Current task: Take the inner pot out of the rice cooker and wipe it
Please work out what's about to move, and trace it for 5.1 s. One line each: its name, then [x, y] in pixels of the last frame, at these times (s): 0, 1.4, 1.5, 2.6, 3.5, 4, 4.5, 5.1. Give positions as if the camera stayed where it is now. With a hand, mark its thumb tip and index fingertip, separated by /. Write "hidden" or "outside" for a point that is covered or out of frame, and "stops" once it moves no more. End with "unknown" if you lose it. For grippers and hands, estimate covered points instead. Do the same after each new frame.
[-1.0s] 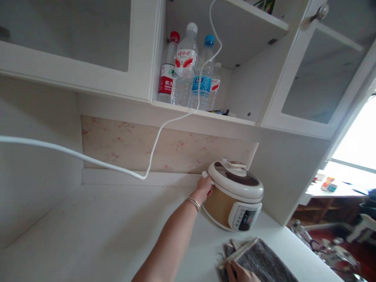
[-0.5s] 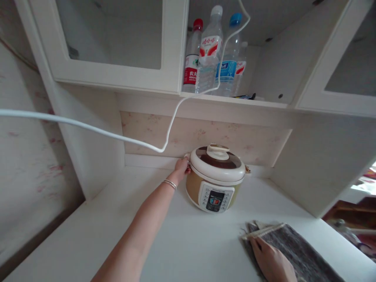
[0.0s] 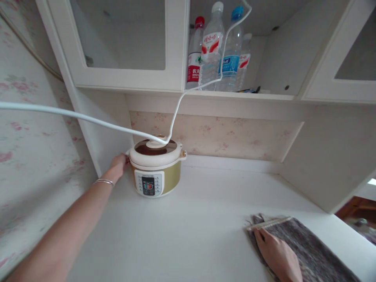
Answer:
grey patterned cloth: [303, 251] [303, 251] [303, 251] [119, 229] [112, 233] stops
right hand: [256, 230]/[255, 236] [213, 234]/[215, 246] [208, 230]/[207, 241] [218, 237]/[219, 254] [208, 242]/[210, 230] [209, 244]/[209, 232] stops

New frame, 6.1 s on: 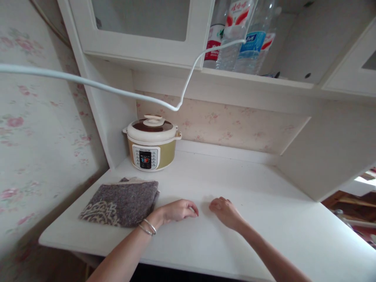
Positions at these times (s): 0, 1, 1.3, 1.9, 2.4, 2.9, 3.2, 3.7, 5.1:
gold and white rice cooker body: [152, 153] [153, 150] [154, 152] [173, 159] [199, 167] [208, 163] stops
round white and brown cooker lid: [152, 128] [153, 126] [153, 127] [174, 133] [201, 142] [208, 141] [208, 143] [207, 143] hidden
left hand: [197, 216]/[199, 217] [193, 200]/[193, 200] [192, 200]/[192, 200] [191, 203]/[192, 199] [190, 195]/[182, 185] [201, 189]/[183, 171] [198, 188]/[182, 172] [199, 187]/[184, 170] [195, 182]/[184, 167]
right hand: [212, 206]/[210, 208] [178, 130]/[176, 137] [178, 133]/[177, 141] [198, 139]/[200, 151] [226, 143]/[225, 155] [238, 131]/[237, 129] [205, 130]/[204, 124] [199, 127]/[206, 126] unknown

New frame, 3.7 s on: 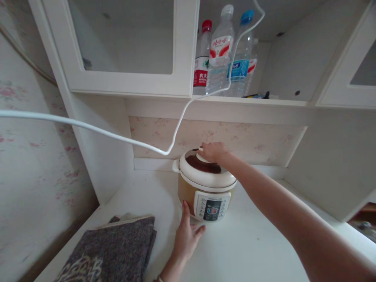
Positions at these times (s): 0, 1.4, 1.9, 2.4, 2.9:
round white and brown cooker lid: [207, 167] hidden hidden [258, 188] [264, 193]
left hand: [204, 225]/[184, 202] [199, 217]/[185, 198] [201, 218]/[185, 197] unknown

